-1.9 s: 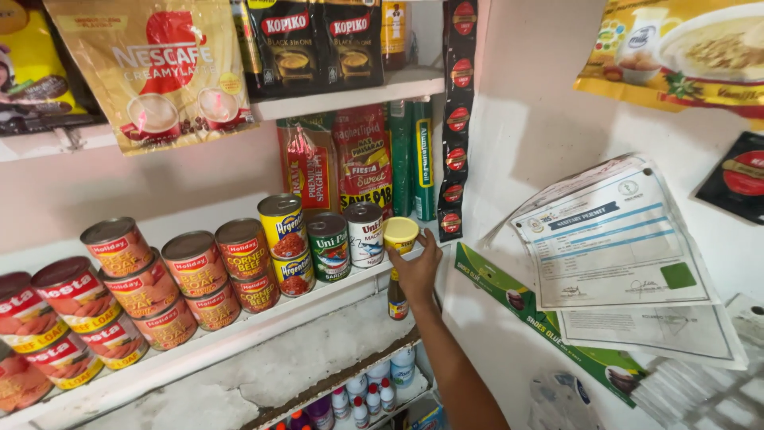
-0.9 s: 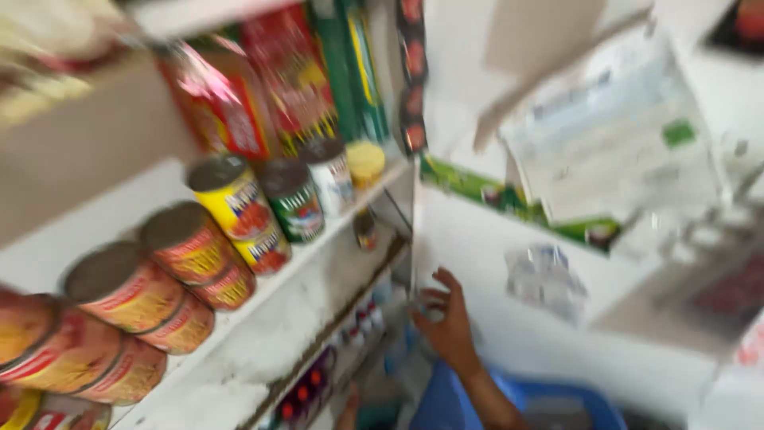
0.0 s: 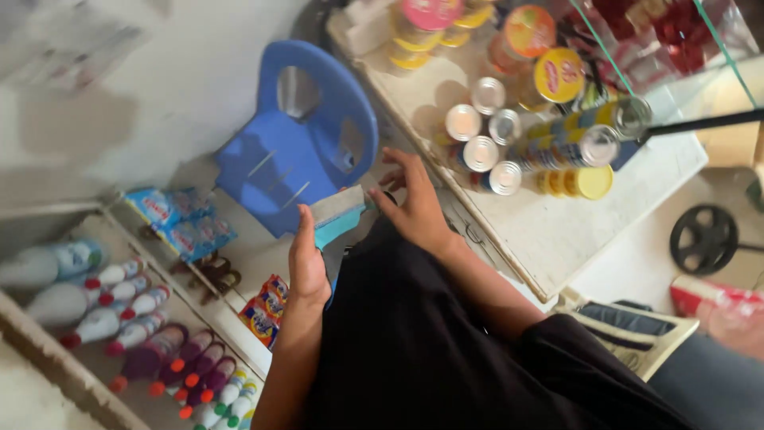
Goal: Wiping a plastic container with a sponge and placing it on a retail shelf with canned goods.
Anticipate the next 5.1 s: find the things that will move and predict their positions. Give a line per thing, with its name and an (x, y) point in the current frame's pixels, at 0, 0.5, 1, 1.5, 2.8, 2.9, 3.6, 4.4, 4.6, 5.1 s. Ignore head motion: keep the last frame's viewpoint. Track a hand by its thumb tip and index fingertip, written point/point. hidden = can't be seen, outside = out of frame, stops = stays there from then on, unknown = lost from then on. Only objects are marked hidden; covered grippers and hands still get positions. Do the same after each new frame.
yellow lidded plastic tub: (592, 182) (592, 182) (635, 151) (604, 216) outside outside outside outside outside outside
teal and grey sponge: (337, 217) (513, 185) (540, 205) (473, 191) outside outside outside outside outside outside
left hand: (303, 201)/(326, 189) (510, 157)/(521, 165) (553, 174)/(553, 191) (452, 165)/(475, 166) outside outside outside outside outside outside
right hand: (369, 192)/(384, 150) (548, 207)/(576, 199) (560, 161)/(624, 153) (515, 227)/(579, 211) outside outside outside outside outside outside

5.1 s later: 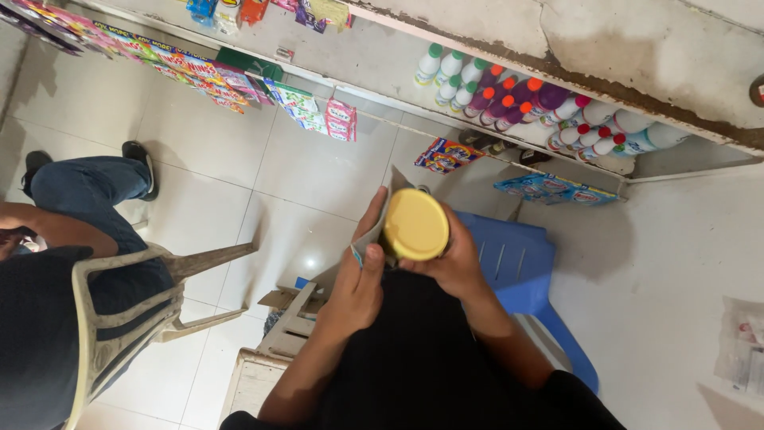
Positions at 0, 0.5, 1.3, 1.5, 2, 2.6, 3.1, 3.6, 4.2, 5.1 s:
yellow lidded plastic tub: (415, 225) (421, 227) (418, 226) (425, 221) (446, 215) (464, 238) (471, 246) (466, 238) (457, 221) (400, 154)
teal and grey sponge: (375, 225) (386, 225) (378, 224) (384, 220) (400, 223) (424, 236) (427, 238) (428, 240) (430, 198) (381, 183)
left hand: (372, 242)/(382, 186) (414, 250)/(390, 184) (385, 247)/(378, 191) (390, 251)/(383, 194) (398, 261)/(404, 208) (415, 258)/(431, 209) (422, 266)/(432, 213) (430, 254)/(444, 208) (428, 215)/(437, 174) (396, 190)/(359, 159)
right hand: (397, 271)/(417, 207) (393, 270)/(417, 212) (391, 266)/(414, 216) (399, 262)/(421, 213) (418, 253)/(450, 198) (424, 269)/(470, 213) (433, 286)/(476, 224) (446, 278)/(470, 225) (442, 264)/(460, 192) (420, 201)/(382, 149)

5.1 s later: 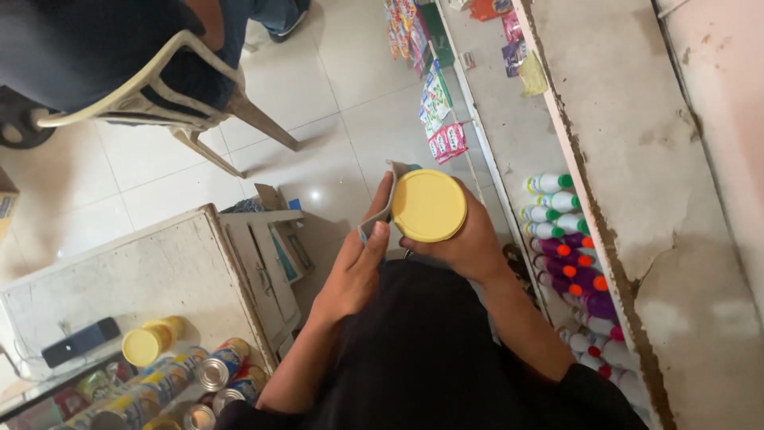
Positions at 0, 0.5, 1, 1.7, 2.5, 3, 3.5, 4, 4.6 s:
yellow lidded plastic tub: (429, 205) (447, 195) (453, 197) (456, 188) (459, 191) (470, 235) (515, 259) (539, 278) (467, 292)
teal and grey sponge: (383, 207) (405, 208) (413, 200) (416, 204) (421, 206) (447, 203) (496, 231) (518, 263) (452, 253)
left hand: (383, 223)/(392, 174) (403, 222)/(408, 175) (412, 214)/(415, 166) (412, 220)/(417, 176) (420, 228)/(422, 177) (445, 228)/(455, 182) (499, 256)/(505, 206) (514, 280)/(540, 240) (453, 260)/(489, 260)
right hand: (399, 250)/(423, 187) (422, 243)/(440, 180) (431, 246)/(445, 182) (431, 234)/(450, 173) (430, 237)/(451, 177) (459, 287)/(476, 199) (490, 293)/(521, 230) (493, 290)/(545, 267) (416, 304)/(495, 272)

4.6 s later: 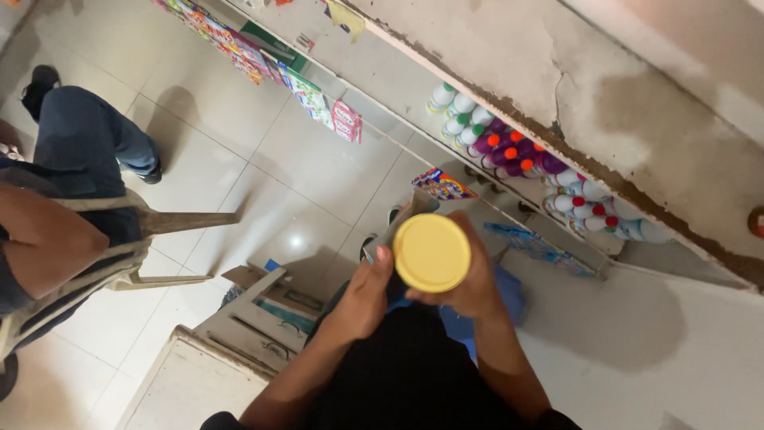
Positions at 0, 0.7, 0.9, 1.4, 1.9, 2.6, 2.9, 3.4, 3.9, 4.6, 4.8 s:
yellow lidded plastic tub: (431, 253) (427, 254) (417, 261) (388, 253) (401, 246) (392, 232) (393, 247) (405, 243) (400, 244) (415, 270) (413, 258)
teal and grey sponge: (382, 241) (371, 252) (368, 251) (341, 241) (349, 242) (324, 255) (338, 249) (349, 250) (344, 252) (362, 262) (360, 254)
left hand: (384, 249)/(417, 220) (359, 257)/(401, 243) (359, 258)/(394, 241) (332, 256)/(366, 233) (336, 253)/(373, 247) (312, 263)/(353, 230) (330, 252)/(373, 259) (347, 255)/(378, 242) (343, 252)/(380, 252) (363, 256)/(403, 244) (354, 253)/(394, 232)
right hand: (401, 296)/(439, 218) (397, 290)/(444, 227) (384, 302)/(432, 229) (363, 302)/(403, 211) (377, 290)/(417, 207) (367, 282)/(401, 197) (372, 299)/(400, 211) (381, 288)/(414, 209) (380, 288)/(410, 208) (392, 317)/(423, 224) (386, 305)/(425, 221)

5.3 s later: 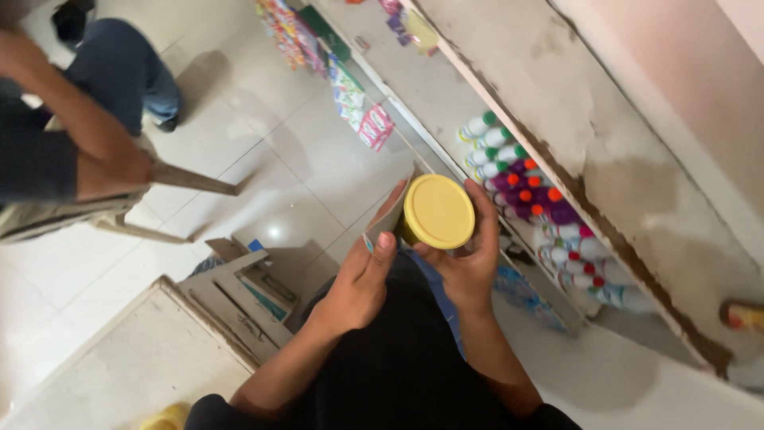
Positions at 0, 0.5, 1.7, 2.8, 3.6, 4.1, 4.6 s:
yellow lidded plastic tub: (437, 211) (368, 207) (378, 206) (422, 231) (466, 262) (518, 252) (513, 249)
teal and grey sponge: (389, 214) (321, 223) (326, 216) (359, 221) (429, 260) (482, 260) (475, 249)
left hand: (389, 231)/(404, 182) (322, 224)/(344, 182) (328, 232)/(352, 191) (360, 223)/(394, 198) (430, 269)/(446, 239) (479, 279)/(498, 233) (476, 262)/(492, 221)
right hand: (407, 252)/(467, 187) (383, 254)/(389, 164) (407, 238)/(383, 155) (386, 275)/(437, 220) (430, 300)/(486, 230) (483, 285)/(542, 235) (475, 271)/(539, 221)

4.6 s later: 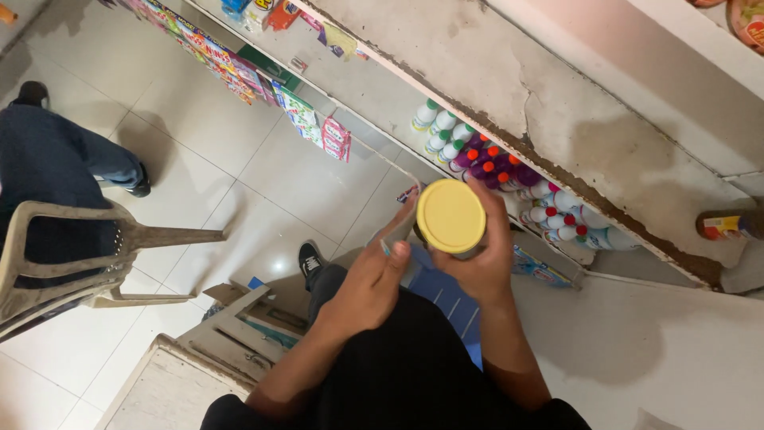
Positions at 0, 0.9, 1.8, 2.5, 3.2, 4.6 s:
yellow lidded plastic tub: (451, 217) (389, 209) (352, 208) (385, 209) (377, 212) (368, 205)
teal and grey sponge: (402, 226) (346, 213) (301, 220) (334, 224) (331, 210) (307, 213)
left hand: (402, 238)/(416, 194) (315, 189)/(360, 184) (277, 172)/(316, 181) (312, 174)/(342, 181) (300, 181)/(342, 185) (264, 184)/(306, 191)
right hand: (421, 248)/(469, 183) (357, 230)/(416, 174) (325, 224)/(384, 178) (359, 229)/(413, 175) (353, 242)/(398, 175) (342, 222)/(393, 173)

